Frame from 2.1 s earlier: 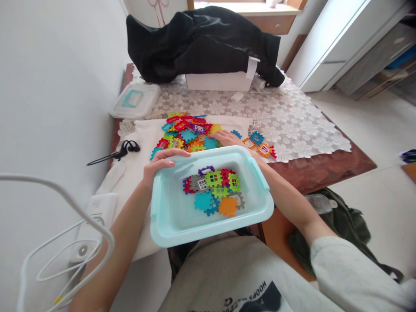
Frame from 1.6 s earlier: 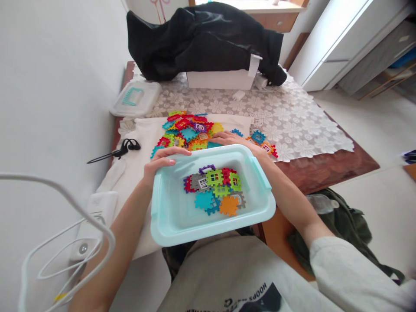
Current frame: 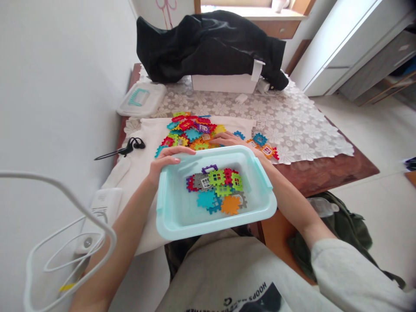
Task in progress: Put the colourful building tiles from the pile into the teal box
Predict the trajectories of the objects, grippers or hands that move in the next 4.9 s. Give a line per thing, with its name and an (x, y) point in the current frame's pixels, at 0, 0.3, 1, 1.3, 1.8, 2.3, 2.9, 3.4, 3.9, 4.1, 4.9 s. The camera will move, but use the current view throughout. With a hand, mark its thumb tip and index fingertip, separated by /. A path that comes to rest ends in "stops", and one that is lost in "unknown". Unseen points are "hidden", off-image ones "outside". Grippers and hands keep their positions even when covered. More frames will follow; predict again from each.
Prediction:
orange open frame tile: hidden (208, 142) (234, 162) (210, 209) (208, 210) (208, 211) (207, 208) (208, 209) (208, 209) (208, 209) hidden
turquoise square tile: hidden hidden hidden (224, 175) (223, 175) (223, 176) (217, 177) (217, 177) (217, 177) (217, 177) (214, 177)
yellow square tile: hidden hidden hidden hidden (216, 137) (217, 140) (216, 200) (215, 200) (215, 201) (215, 200) (212, 207)
blue window tile: hidden hidden hidden hidden hidden hidden hidden (217, 145) (218, 141) (224, 131) (226, 203)
yellow square tile: hidden hidden hidden hidden hidden hidden (220, 138) (224, 141) (227, 148) (228, 151) (236, 171)
right hand: (215, 149)/(212, 140) (216, 147)/(208, 139) (263, 163)/(227, 152) (226, 129)/(215, 127) (214, 151)/(210, 151) (217, 135)/(219, 139) (214, 144)/(212, 131) (218, 142)/(216, 141) (217, 147)/(212, 137) (222, 132)/(220, 130) (214, 144)/(210, 131)

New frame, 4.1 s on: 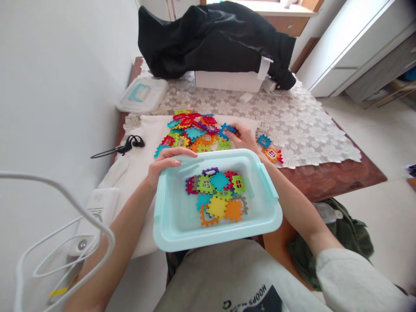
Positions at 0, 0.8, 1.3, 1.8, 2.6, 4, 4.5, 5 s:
yellow square tile: (217, 205) (213, 214) stops
blue window tile: (228, 132) (228, 209) stops
yellow square tile: (231, 153) (240, 176) stops
orange and red tiles: hidden hidden hidden hidden hidden (224, 140) (226, 137) (231, 132)
right hand: (225, 133)/(223, 131) (217, 145)/(213, 131) (218, 146)/(216, 140) (214, 143)/(229, 150) (220, 150)/(211, 139) (217, 144)/(216, 138) (220, 141)/(216, 137) (225, 136)/(223, 133)

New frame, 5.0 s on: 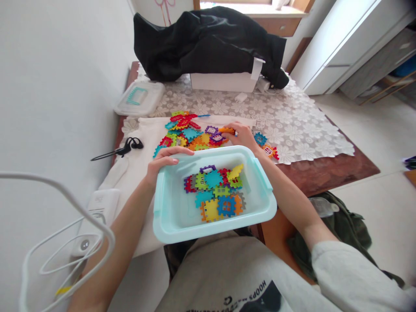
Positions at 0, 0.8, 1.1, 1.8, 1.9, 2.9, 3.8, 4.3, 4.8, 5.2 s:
yellow square tile: (235, 172) (236, 172) (236, 174) (236, 178) (236, 177) (236, 178) (236, 178) (236, 183) stops
orange and red tiles: (227, 131) (245, 119) (231, 147) (212, 181) (212, 181) (212, 181) (208, 184) stops
red window tile: (217, 140) (217, 140) (217, 140) (218, 139) (220, 137) (227, 123) (218, 175) stops
right hand: (222, 135)/(220, 132) (247, 111)/(240, 99) (236, 135)/(224, 133) (216, 146)/(212, 137) (218, 143)/(214, 133) (231, 125)/(235, 119) (236, 128)/(220, 135) (214, 148)/(209, 138) unknown

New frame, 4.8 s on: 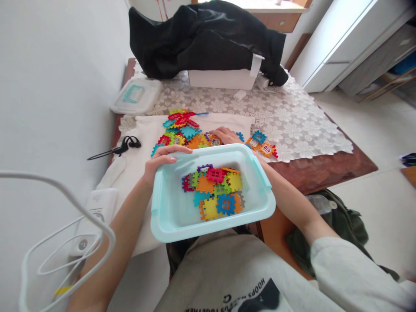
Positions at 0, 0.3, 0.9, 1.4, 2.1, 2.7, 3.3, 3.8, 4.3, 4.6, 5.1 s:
orange tile with white window: (214, 141) (213, 140) (218, 138) (216, 142) (223, 137) (224, 158) (220, 203) stops
green window tile: hidden hidden hidden hidden (214, 140) (228, 155) (239, 201) stops

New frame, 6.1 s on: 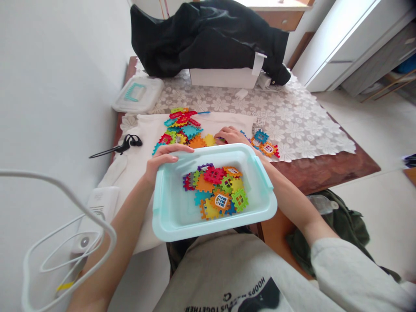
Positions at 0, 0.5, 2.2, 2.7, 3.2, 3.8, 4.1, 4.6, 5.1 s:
purple tile with white window: (221, 140) (231, 127) (220, 172) (221, 172) hidden hidden hidden hidden hidden
green window tile: hidden (224, 140) hidden (245, 128) (222, 170) stops
right hand: (216, 141)/(213, 139) (221, 126)/(219, 125) unknown

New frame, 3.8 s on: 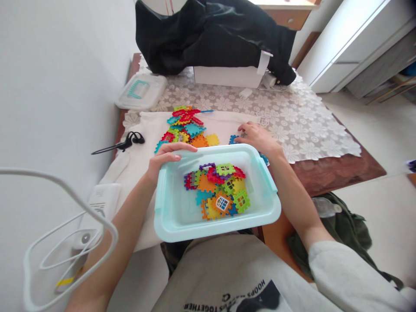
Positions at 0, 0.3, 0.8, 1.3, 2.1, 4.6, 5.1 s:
green window tile: (242, 201) (242, 202) (241, 202) (240, 202) (241, 203) hidden (237, 194)
orange tile with white window: (272, 150) (272, 150) (272, 150) (270, 154) (267, 160) hidden (232, 163)
blue window tile: (265, 137) (265, 137) (265, 137) (265, 137) (265, 137) (225, 132) (227, 133)
right hand: (237, 140)/(237, 132) (226, 144)/(223, 138) (258, 133)/(257, 128) (258, 162)/(254, 152) (256, 161)/(264, 162) (217, 137)/(219, 127) (220, 135)/(224, 128)

